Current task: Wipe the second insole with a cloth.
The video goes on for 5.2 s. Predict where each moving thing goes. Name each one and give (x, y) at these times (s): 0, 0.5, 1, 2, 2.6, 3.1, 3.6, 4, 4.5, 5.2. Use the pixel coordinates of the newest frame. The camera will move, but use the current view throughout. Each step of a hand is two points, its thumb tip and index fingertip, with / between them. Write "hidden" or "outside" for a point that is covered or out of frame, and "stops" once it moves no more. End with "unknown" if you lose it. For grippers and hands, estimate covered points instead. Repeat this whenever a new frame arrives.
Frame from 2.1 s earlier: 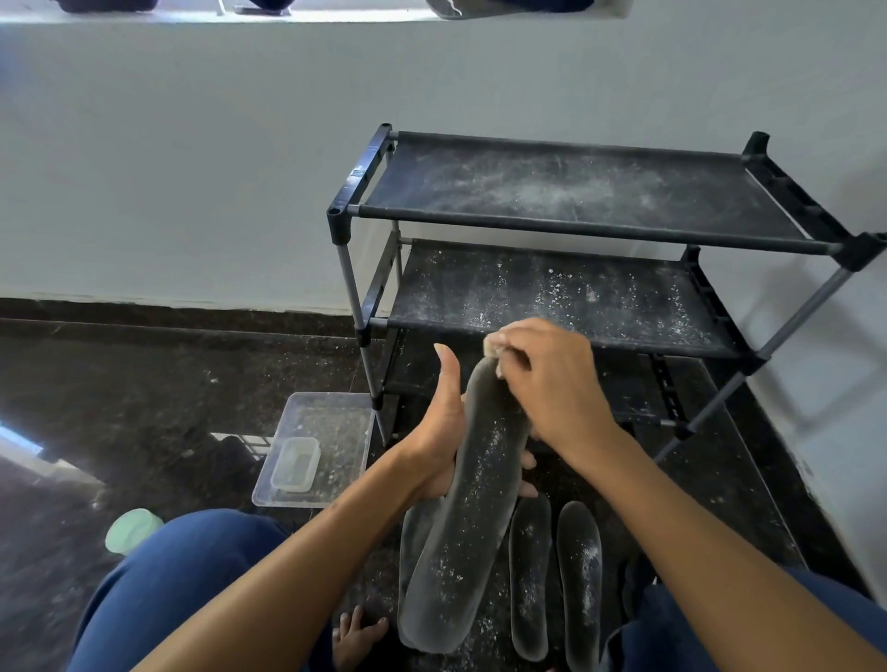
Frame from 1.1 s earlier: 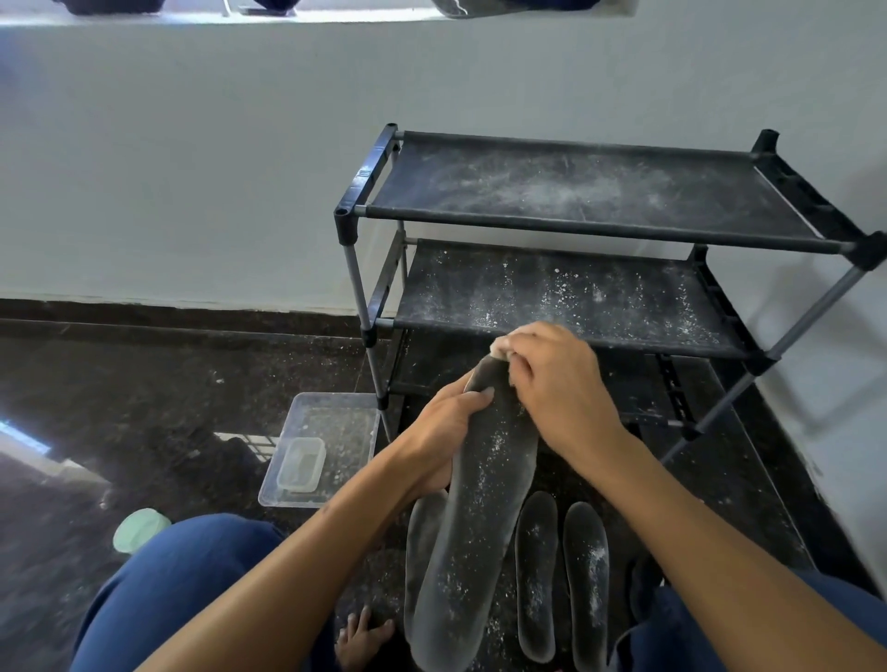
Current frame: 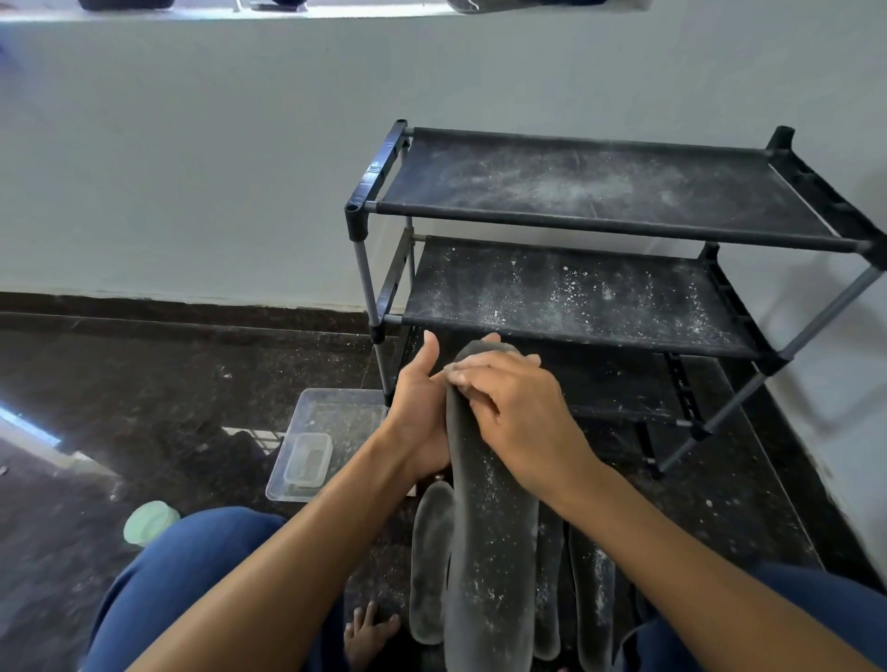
dark grey insole: (492, 513) (493, 494) (494, 498) (489, 503) (487, 472) (484, 459) (484, 458) (487, 464) (477, 463) (474, 475)
small off-white cloth: (456, 376) (464, 377) (453, 383) (451, 385) (458, 384) (452, 393) (451, 397) (459, 398) (481, 387) (487, 388)
left hand: (432, 330)/(503, 343) (459, 341)/(503, 369) (447, 336)/(496, 335) (426, 330)/(501, 346) (461, 347)/(508, 378) (451, 336)/(509, 366) (454, 333)/(512, 365) (460, 342)/(512, 384) (467, 355)/(503, 384) (466, 359)/(500, 382)
right hand: (464, 381)/(444, 373) (468, 370)/(453, 368) (456, 366)/(450, 372) (455, 373)/(448, 383) (459, 381)/(447, 377) (452, 393)/(439, 397) (456, 393)/(445, 400) (465, 395)/(454, 400) (487, 385)/(472, 384) (499, 394)/(474, 393)

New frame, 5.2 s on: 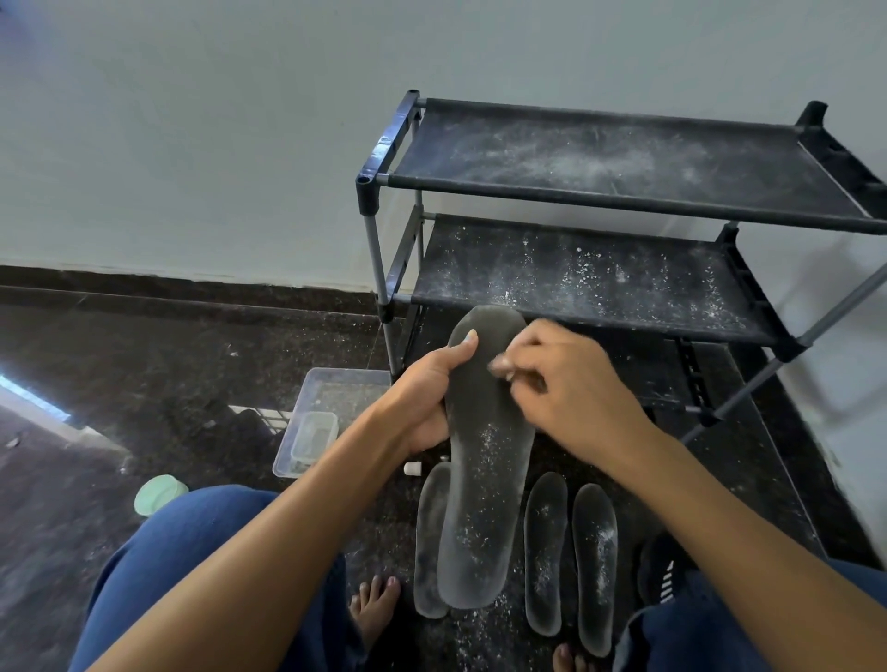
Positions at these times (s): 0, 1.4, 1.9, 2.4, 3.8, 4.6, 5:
dark grey insole: (485, 454) (490, 419) (489, 411) (484, 401) (487, 371) (479, 376) (474, 391)
small off-white cloth: (500, 367) (467, 422) (481, 396) (481, 375) (469, 398) (502, 349) (491, 362)
left hand: (479, 338)/(513, 362) (472, 338)/(514, 374) (479, 340)/(513, 374) (473, 325)/(513, 359) (459, 317)/(502, 353) (468, 326)/(504, 347) (472, 334)/(498, 349)
right hand: (513, 374)/(487, 372) (474, 429)/(461, 431) (494, 402)/(477, 398) (495, 388)/(475, 379) (473, 409)/(480, 415) (508, 344)/(498, 341) (502, 369)/(487, 364)

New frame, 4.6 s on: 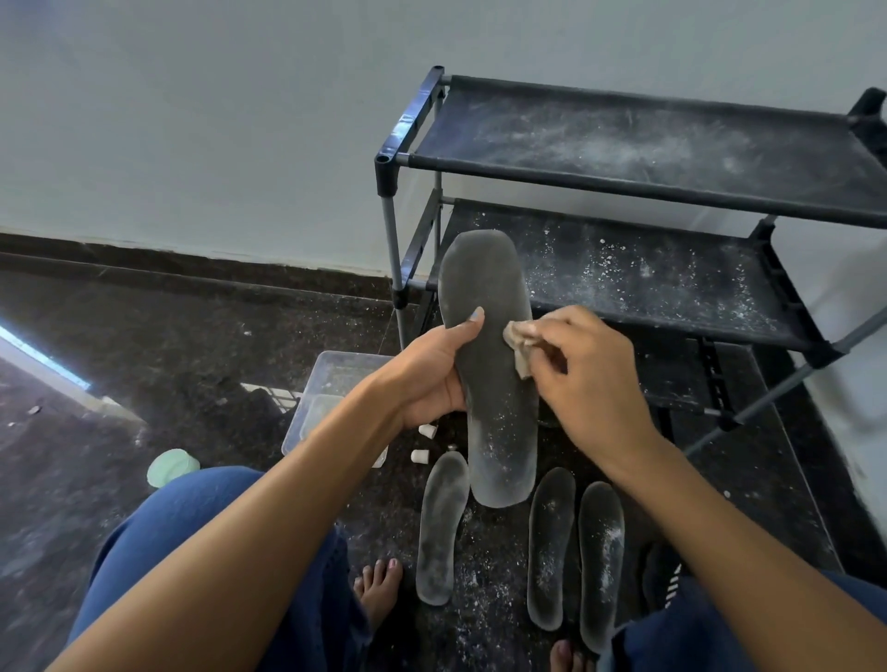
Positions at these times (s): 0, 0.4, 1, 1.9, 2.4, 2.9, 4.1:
dark grey insole: (493, 369) (488, 384) (493, 397) (494, 369) (486, 348) (495, 347) (488, 341)
small off-white cloth: (520, 342) (508, 355) (526, 344) (505, 348) (475, 400) (477, 369) (468, 403)
left hand: (485, 316)/(522, 339) (489, 324)/(515, 342) (490, 329)/(519, 346) (489, 319)/(519, 342) (476, 315)/(526, 338) (484, 321)/(526, 358) (478, 322)/(530, 338)
right hand: (527, 337)/(516, 334) (519, 363)/(503, 357) (540, 350)/(526, 348) (513, 359)/(500, 348) (472, 412)/(475, 420) (478, 373)/(473, 372) (471, 417)/(472, 429)

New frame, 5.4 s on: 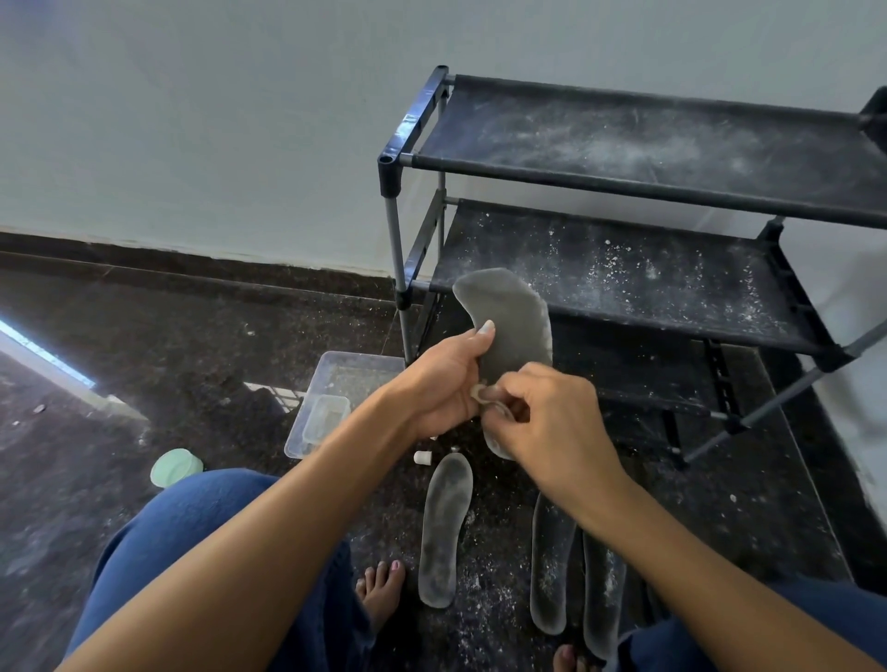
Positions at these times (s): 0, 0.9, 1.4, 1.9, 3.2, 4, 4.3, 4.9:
dark grey insole: (513, 346) (511, 345) (492, 349) (502, 332) (512, 323) (504, 341) stops
small off-white cloth: (485, 396) (492, 371) (515, 358) (492, 388) (512, 381) (504, 416) (502, 384) (521, 378)
left hand: (497, 327)/(525, 343) (492, 328)/(519, 344) (483, 325)/(512, 335) (484, 313)/(515, 323) (513, 330)/(534, 359) (492, 332)/(514, 338) (492, 332)/(517, 338) (486, 326)/(511, 328)
right hand: (486, 399)/(491, 403) (496, 368)/(499, 376) (509, 360)/(516, 365) (487, 388)/(488, 394) (512, 364)/(508, 362) (509, 415)/(494, 416) (501, 386)/(503, 403) (524, 378)/(515, 376)

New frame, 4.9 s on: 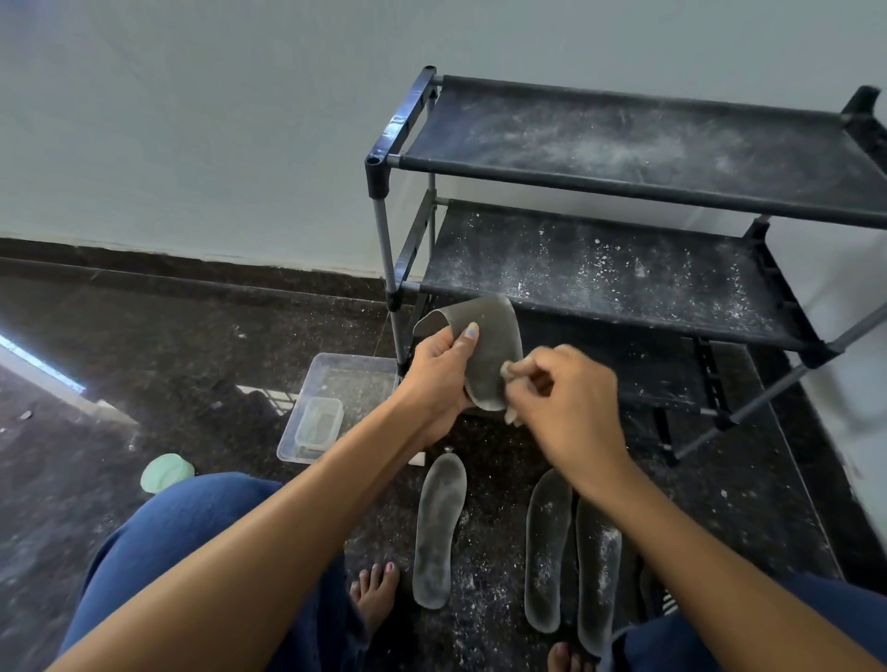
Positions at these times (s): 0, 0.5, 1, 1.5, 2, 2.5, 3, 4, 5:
dark grey insole: (491, 337) (502, 336) (498, 336) (485, 334) (495, 341) (489, 336) (493, 338) (495, 349) (510, 359)
small off-white cloth: (510, 378) (500, 383) (481, 406) (525, 397) (470, 399) (465, 396) (472, 397) (530, 404) (534, 390)
left hand: (475, 326)/(500, 329) (483, 333)/(507, 338) (478, 330)/(500, 332) (465, 321)/(488, 314) (476, 335)/(494, 342) (473, 331)/(489, 336) (476, 336)/(494, 344) (483, 339)/(509, 343) (521, 397)/(530, 357)
right hand: (513, 378)/(504, 376) (503, 393)/(491, 384) (483, 411)/(479, 410) (525, 385)/(520, 389) (471, 411)/(462, 415) (473, 409)/(462, 407) (483, 405)/(465, 401) (512, 382)/(510, 387) (534, 401)/(527, 392)

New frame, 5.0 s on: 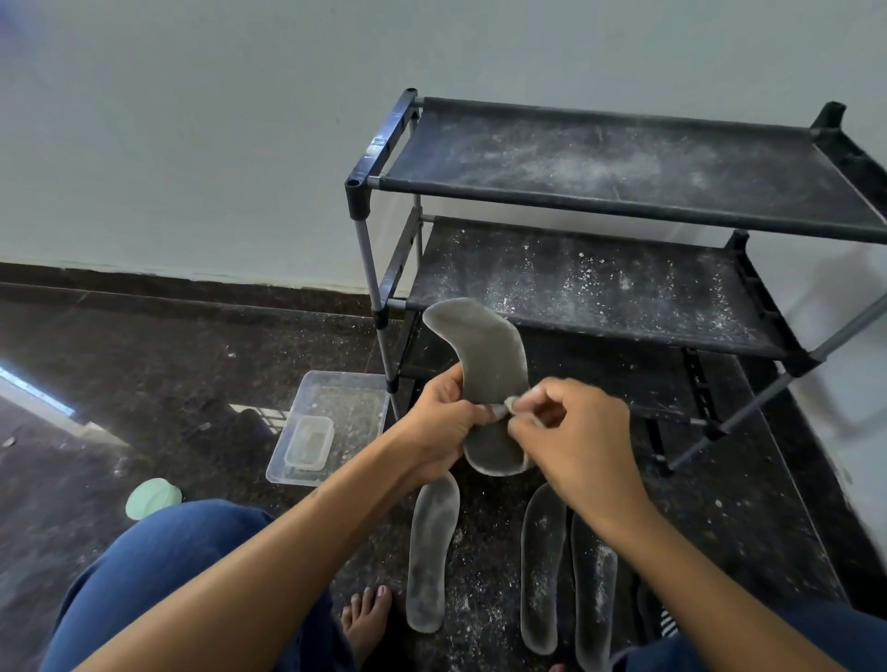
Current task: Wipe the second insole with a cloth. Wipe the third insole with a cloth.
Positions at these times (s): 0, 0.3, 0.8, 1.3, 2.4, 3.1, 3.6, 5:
dark grey insole: (493, 377) (501, 386) (489, 395) (504, 415) (498, 513) (481, 563) (483, 555) (483, 555)
small off-white cloth: (517, 409) (533, 384) (537, 444) (523, 390) (528, 564) (495, 604) (536, 575) (543, 492)
dusty dark grey insole: (541, 568) (541, 568) (541, 568) (541, 568) (541, 568) (541, 568) (541, 568) (521, 450)
left hand: (505, 415)/(513, 375) (515, 422)/(526, 379) (496, 371)/(511, 366) (502, 392)/(520, 385) (482, 480)/(490, 475) (473, 567)/(472, 555) (485, 548)/(484, 545) (491, 447)/(504, 454)
right hand: (517, 419)/(510, 410) (532, 373)/(532, 378) (520, 425)/(524, 431) (528, 395)/(522, 392) (524, 561)/(514, 555) (492, 591)/(485, 597) (530, 580)/(529, 571) (549, 476)/(554, 473)

